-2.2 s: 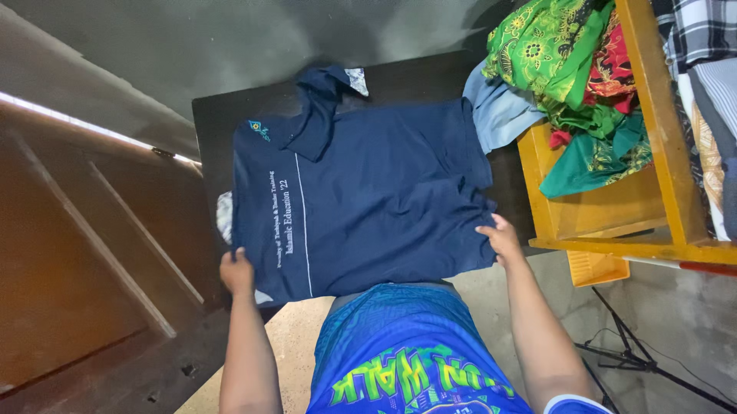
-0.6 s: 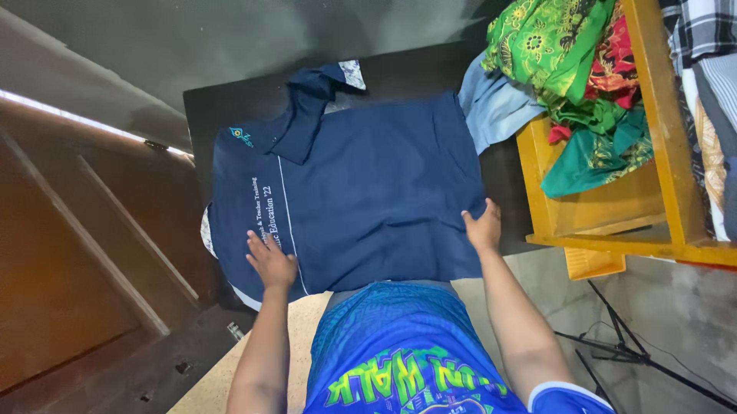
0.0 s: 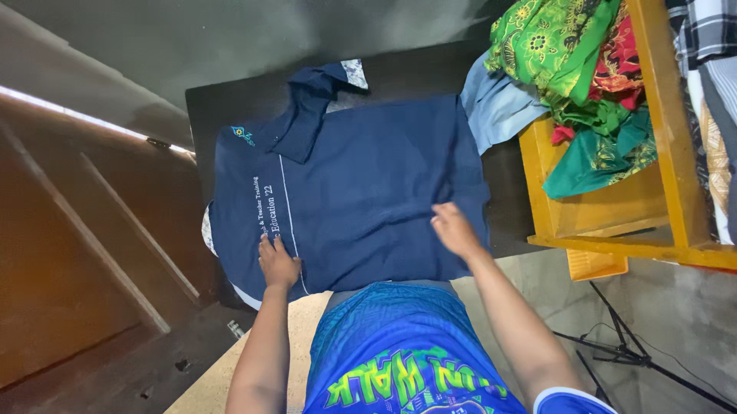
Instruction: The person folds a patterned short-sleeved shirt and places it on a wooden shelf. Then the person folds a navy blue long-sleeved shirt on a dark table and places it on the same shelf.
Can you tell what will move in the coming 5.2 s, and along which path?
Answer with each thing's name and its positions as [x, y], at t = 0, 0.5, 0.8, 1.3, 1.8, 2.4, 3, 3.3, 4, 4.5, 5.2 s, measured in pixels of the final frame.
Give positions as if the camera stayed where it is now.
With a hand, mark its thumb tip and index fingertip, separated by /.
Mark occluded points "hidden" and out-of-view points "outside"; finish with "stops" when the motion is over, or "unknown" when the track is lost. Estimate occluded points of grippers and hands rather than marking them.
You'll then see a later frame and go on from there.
navy blue long-sleeved shirt: [348, 193] [351, 196] [354, 196] [352, 195] [356, 198] [354, 198] [355, 199] [357, 201] [351, 204] [348, 196] [340, 155]
left hand: [297, 258]/[275, 236] [298, 257]/[277, 235] [300, 258]/[278, 236] [302, 260]/[287, 231] [321, 254]/[312, 232] [319, 253]/[304, 226] [321, 254]/[305, 230] [325, 256]/[307, 220] [331, 258]/[312, 225] [324, 252]/[303, 227] [300, 186]/[280, 163]
right hand: [436, 219]/[435, 208] [477, 197]/[487, 183] [476, 202]/[490, 184] [478, 181]/[487, 174] [482, 192]/[493, 192] [487, 197]/[492, 196] [496, 190]/[502, 190] [433, 207]/[455, 187] [477, 214]/[481, 204] [459, 198]/[475, 185] [421, 145]/[434, 114]

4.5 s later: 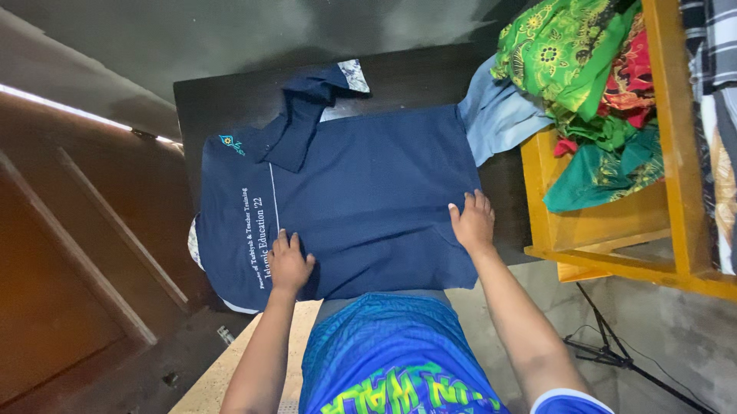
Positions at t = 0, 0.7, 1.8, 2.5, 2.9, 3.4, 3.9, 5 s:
navy blue long-sleeved shirt: [339, 201] [331, 159] [335, 166] [336, 172] [337, 166] [335, 171] [336, 163] [333, 164]
left hand: [313, 257]/[292, 231] [289, 189]/[269, 165] [320, 282]/[322, 274] [331, 266]/[332, 249] [335, 254]/[327, 228] [283, 261]/[264, 243] [337, 236]/[327, 195] [321, 224]/[314, 201]
right hand: [451, 206]/[468, 193] [414, 151]/[428, 119] [468, 240]/[479, 234] [418, 236]/[425, 218] [360, 249]/[361, 220] [459, 226]/[479, 209] [344, 218]/[344, 191] [369, 209]/[376, 182]

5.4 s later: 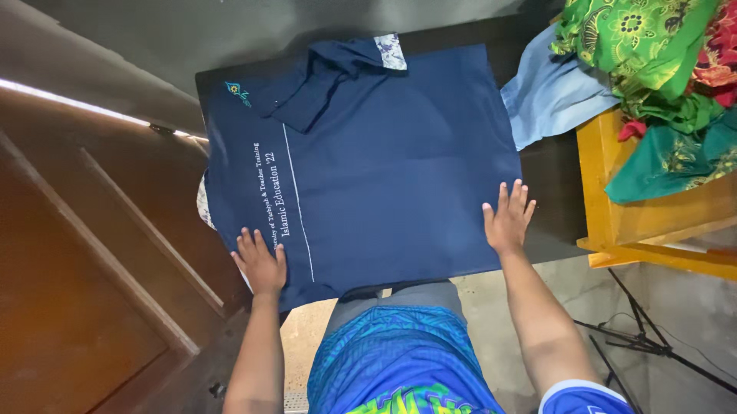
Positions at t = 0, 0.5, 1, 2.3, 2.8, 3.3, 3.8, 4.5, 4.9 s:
navy blue long-sleeved shirt: [362, 170] [355, 168] [366, 185] [368, 166] [367, 165] [365, 164] [363, 160] [364, 155] [357, 141]
left hand: [280, 246]/[254, 231] [340, 219]/[318, 194] [322, 250]/[296, 231] [350, 166]/[347, 139] [314, 129]/[296, 105] [321, 139]/[300, 117] [310, 142]/[286, 124] [322, 185]/[301, 165] [327, 167]/[305, 145]
right hand: [483, 206]/[505, 184] [390, 208]/[400, 178] [421, 229]/[437, 203] [370, 171]/[369, 142] [376, 157]/[375, 127] [400, 119]/[405, 88] [411, 122]/[426, 92] [428, 155]/[443, 126] [403, 139]/[420, 108]

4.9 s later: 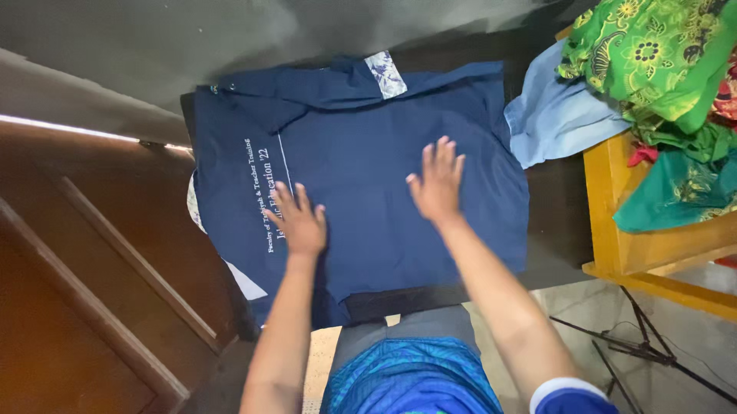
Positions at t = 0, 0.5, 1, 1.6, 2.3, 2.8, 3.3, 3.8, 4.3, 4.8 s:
navy blue long-sleeved shirt: [358, 182] [357, 188] [368, 198] [359, 208] [357, 217] [359, 216] [361, 218] [358, 222] [359, 223] [358, 205]
left hand: [326, 208]/[302, 185] [306, 254]/[284, 231] [294, 292]/[267, 277] [287, 343]/[285, 325] [276, 350]/[275, 336] [277, 346]/[275, 337] [272, 346]/[269, 334] [267, 351]/[265, 338] [248, 332]/[244, 328] [243, 277]/[237, 269]
right hand: [408, 181]/[426, 148] [440, 244]/[451, 215] [483, 273]/[497, 249] [506, 305]/[502, 288] [509, 307]/[505, 292] [510, 307]/[508, 292] [508, 319]/[508, 297] [510, 317]/[507, 303] [519, 284]/[518, 278] [511, 239]/[519, 232]

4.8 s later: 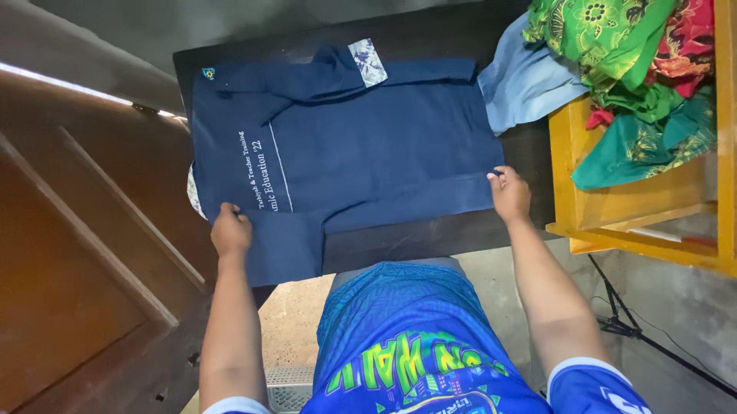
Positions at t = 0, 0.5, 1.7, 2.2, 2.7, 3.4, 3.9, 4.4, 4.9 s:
left hand: [240, 216]/[234, 210] [267, 252]/[231, 251] [273, 263]/[267, 266] [276, 221]/[248, 223] [304, 243]/[296, 242] [259, 221]/[230, 209] [245, 205]/[227, 204] [235, 245]/[232, 241] [233, 249]/[228, 241]
right hand: [489, 176]/[497, 170] [490, 184]/[497, 169] [488, 184]/[497, 170] [488, 185]/[497, 170] [489, 184]/[498, 169] [487, 180]/[496, 174] [492, 179]/[501, 174] [496, 188]/[500, 176] [499, 187]/[502, 177]

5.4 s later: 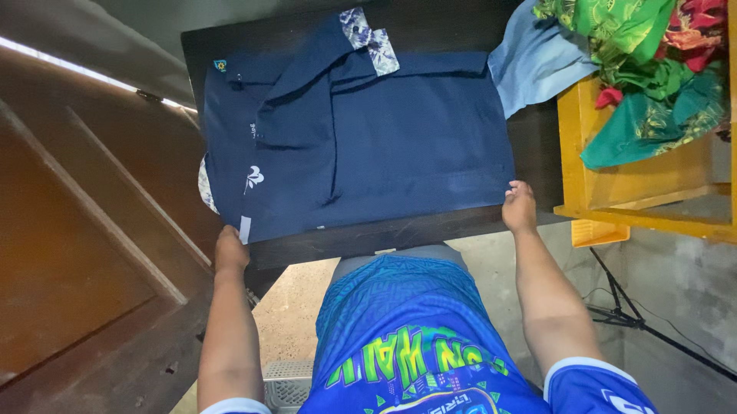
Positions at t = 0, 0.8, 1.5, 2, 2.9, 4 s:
navy blue long-sleeved shirt: [356, 141] [356, 156] [354, 161] [350, 167] [354, 160] [356, 157]
left hand: [240, 241]/[236, 235] [242, 251]/[231, 243] [368, 251]/[359, 220] [385, 253]/[375, 221] [397, 239]/[387, 213] [304, 250]/[289, 227]
right hand: [511, 191]/[511, 181] [508, 210]/[515, 201] [390, 250]/[386, 221] [387, 255]/[384, 221] [451, 227]/[456, 198] [436, 228]/[434, 201]

